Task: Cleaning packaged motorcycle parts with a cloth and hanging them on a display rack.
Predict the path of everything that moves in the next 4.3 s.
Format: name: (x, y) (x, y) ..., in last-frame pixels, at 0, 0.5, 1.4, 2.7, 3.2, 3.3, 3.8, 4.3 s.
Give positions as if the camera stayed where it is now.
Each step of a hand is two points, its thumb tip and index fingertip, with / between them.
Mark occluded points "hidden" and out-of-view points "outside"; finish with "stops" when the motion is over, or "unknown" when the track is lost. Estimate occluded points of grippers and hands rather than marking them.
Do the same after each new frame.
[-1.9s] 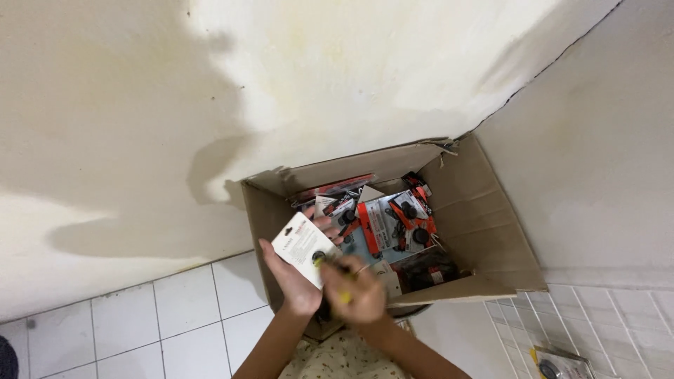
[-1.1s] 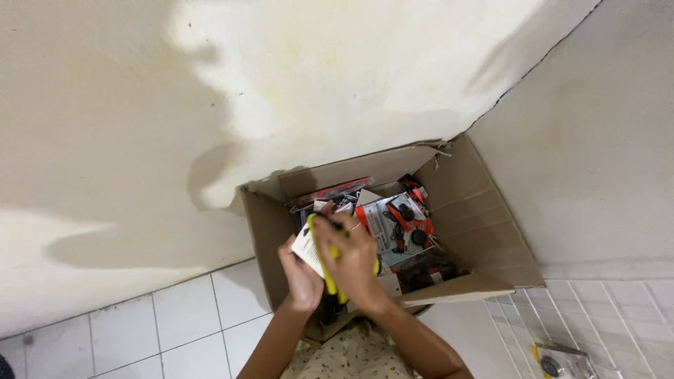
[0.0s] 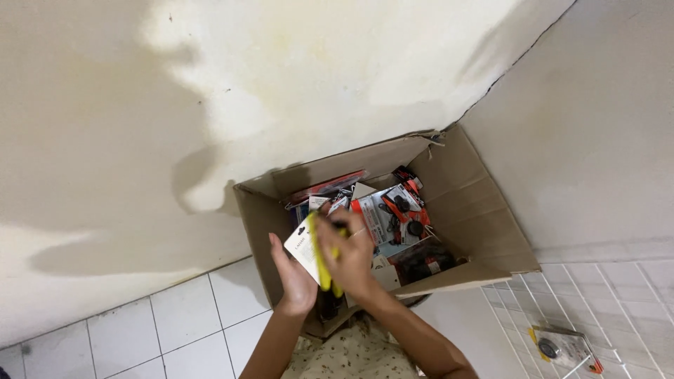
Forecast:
yellow and dark gray cloth: (325, 254) (317, 275) (321, 280) (322, 269) (336, 262) (331, 261) (334, 264) (329, 279)
left hand: (269, 238)/(316, 215) (270, 222)/(325, 203) (282, 220)/(345, 212) (276, 231)/(332, 208) (299, 230)/(330, 224) (293, 228)/(330, 222) (284, 226)/(326, 217) (256, 226)/(318, 204)
right hand: (309, 240)/(308, 229) (301, 263)/(300, 252) (312, 265)/(311, 260) (312, 257)/(309, 250) (319, 240)/(317, 230) (326, 233)/(324, 220) (316, 248)/(311, 242) (325, 263)/(319, 249)

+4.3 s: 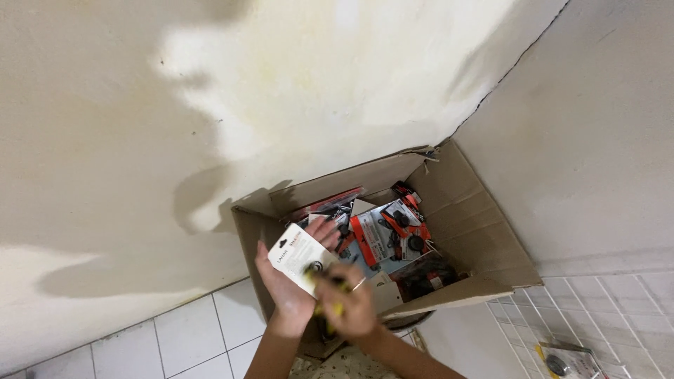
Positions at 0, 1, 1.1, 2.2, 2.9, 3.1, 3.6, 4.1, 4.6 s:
white and yellow bearing package: (301, 259) (311, 260) (314, 257) (304, 259) (300, 256) (299, 259) (314, 265) (301, 259) (300, 253)
yellow and dark gray cloth: (330, 294) (331, 280) (319, 284) (321, 304) (332, 307) (332, 308) (337, 284) (325, 300) (342, 297)
left hand: (256, 243)/(316, 219) (282, 243)/(333, 221) (285, 242)/(341, 222) (270, 239)/(325, 230) (263, 233)/(304, 232) (265, 233)/(303, 234) (309, 246)/(358, 241) (268, 241)/(323, 224) (262, 228)/(316, 212)
right hand: (326, 277)/(319, 264) (330, 254)/(321, 241) (309, 276)/(302, 267) (317, 276)/(313, 269) (326, 294)/(317, 290) (336, 284)/(326, 277) (324, 262)/(317, 248) (318, 282)/(313, 272) (343, 267)/(344, 243)

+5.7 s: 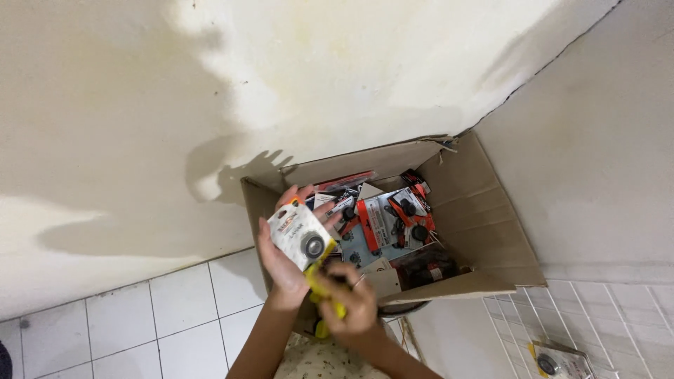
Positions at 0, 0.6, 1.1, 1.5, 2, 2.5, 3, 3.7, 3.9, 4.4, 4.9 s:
white and yellow bearing package: (301, 236) (337, 261) (325, 270) (558, 367) outside outside outside (578, 367) stops
yellow and dark gray cloth: (325, 295) (339, 250) (304, 256) (365, 225) (365, 225) (365, 225) (365, 225) (365, 225) (365, 225) (365, 229) (351, 232)
left hand: (264, 218)/(301, 186) (307, 235)/(337, 226) (228, 229)/(271, 224) (405, 290)/(436, 291) outside outside outside (411, 333)/(411, 335) (328, 291)/(328, 307) (303, 268)/(313, 278) (367, 277)/(350, 246)
right hand: (331, 293)/(319, 270) (340, 235)/(334, 216) (351, 265)/(351, 241) (423, 324)/(411, 311) outside outside (570, 376)/(550, 371) (415, 345)/(400, 347) (381, 223)/(376, 227) (369, 225)/(372, 209) (380, 243)/(375, 237)

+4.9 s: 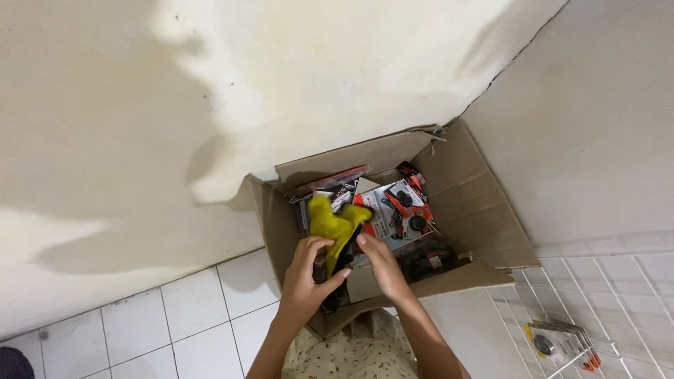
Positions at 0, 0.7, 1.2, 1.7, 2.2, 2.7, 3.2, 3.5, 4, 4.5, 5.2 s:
yellow and dark gray cloth: (337, 228) (346, 262) (360, 233) (370, 260) (383, 261) (387, 263) (348, 297) (334, 275) (354, 239) (340, 235) (347, 231)
left hand: (349, 271)/(332, 241) (317, 258)/(328, 249) (269, 226)/(279, 218) (369, 267)/(361, 231) (311, 254)/(313, 237) (302, 250)/(303, 244) (301, 260)/(309, 255) (343, 255)/(341, 239) (348, 281)/(332, 238) (305, 247)/(296, 235) (321, 243)/(326, 238)
right hand: (364, 237)/(360, 232) (385, 260)/(381, 255) (458, 252)/(457, 237) (393, 258)/(387, 255) (456, 257)/(459, 257) (490, 281)/(490, 275) (393, 260)/(386, 260) (345, 249)/(339, 233) (373, 212)/(372, 213) (377, 225)/(378, 216) (384, 231)/(421, 187)

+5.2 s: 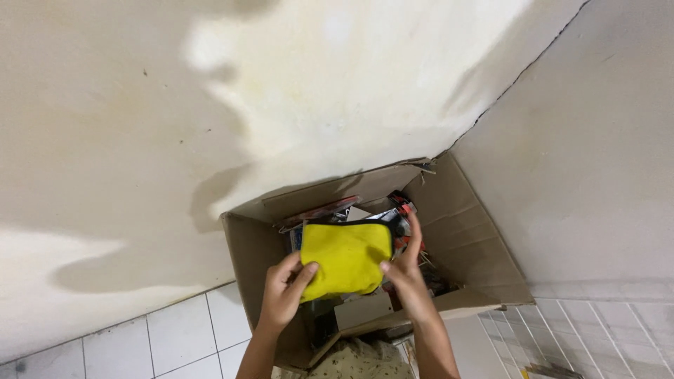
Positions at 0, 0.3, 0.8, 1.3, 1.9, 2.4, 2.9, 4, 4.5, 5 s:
yellow and dark gray cloth: (344, 258) (337, 270) (339, 250) (342, 263) (329, 289) (330, 265) (331, 253) (397, 273) (418, 249) (416, 258)
package with plain white card back: (310, 236) (310, 236) (310, 236) (310, 236) (310, 236) (310, 236) (310, 236) (310, 236) (310, 236) (331, 247)
left hand: (318, 271)/(323, 265) (293, 261)/(296, 261) (312, 282)/(298, 253) (308, 278)/(300, 267) (293, 265)/(290, 259) (308, 274)/(285, 240) (309, 287)/(305, 254) (339, 249)/(348, 240) (340, 241)/(327, 232) (334, 226)/(319, 200)
right hand: (381, 258)/(416, 213) (376, 264)/(392, 232) (364, 273)/(369, 239) (373, 266)/(369, 256) (357, 294)/(354, 277) (355, 281)/(370, 236) (354, 281)/(347, 258) (395, 294)/(395, 261) (437, 246)/(438, 236) (425, 252)/(433, 242)

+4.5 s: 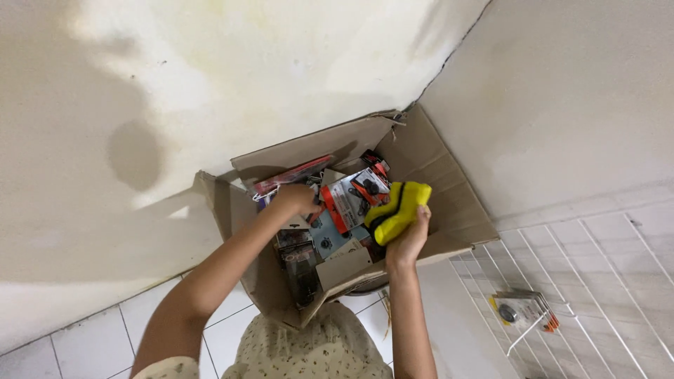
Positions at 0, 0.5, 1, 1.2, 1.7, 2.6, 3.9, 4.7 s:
yellow and dark gray cloth: (398, 212) (396, 222) (380, 228) (373, 224) (360, 222) (322, 230) (311, 261) (317, 228)
package with plain white card back: (294, 221) (310, 212) (315, 198) (317, 194) (305, 214) (304, 232) (295, 225) (306, 237)
left hand: (320, 213)/(307, 205) (314, 200)/(297, 174) (317, 199)/(312, 180) (319, 201)/(302, 175) (294, 219)/(292, 193) (275, 232)/(305, 219) (254, 237)/(296, 182) (275, 232)/(313, 215)
right hand: (416, 207)/(417, 198) (404, 214)/(412, 204) (396, 210)/(395, 200) (387, 207)/(387, 196) (358, 226)/(360, 208) (309, 233)/(311, 217) (296, 263)/(300, 248) (298, 225)/(306, 207)

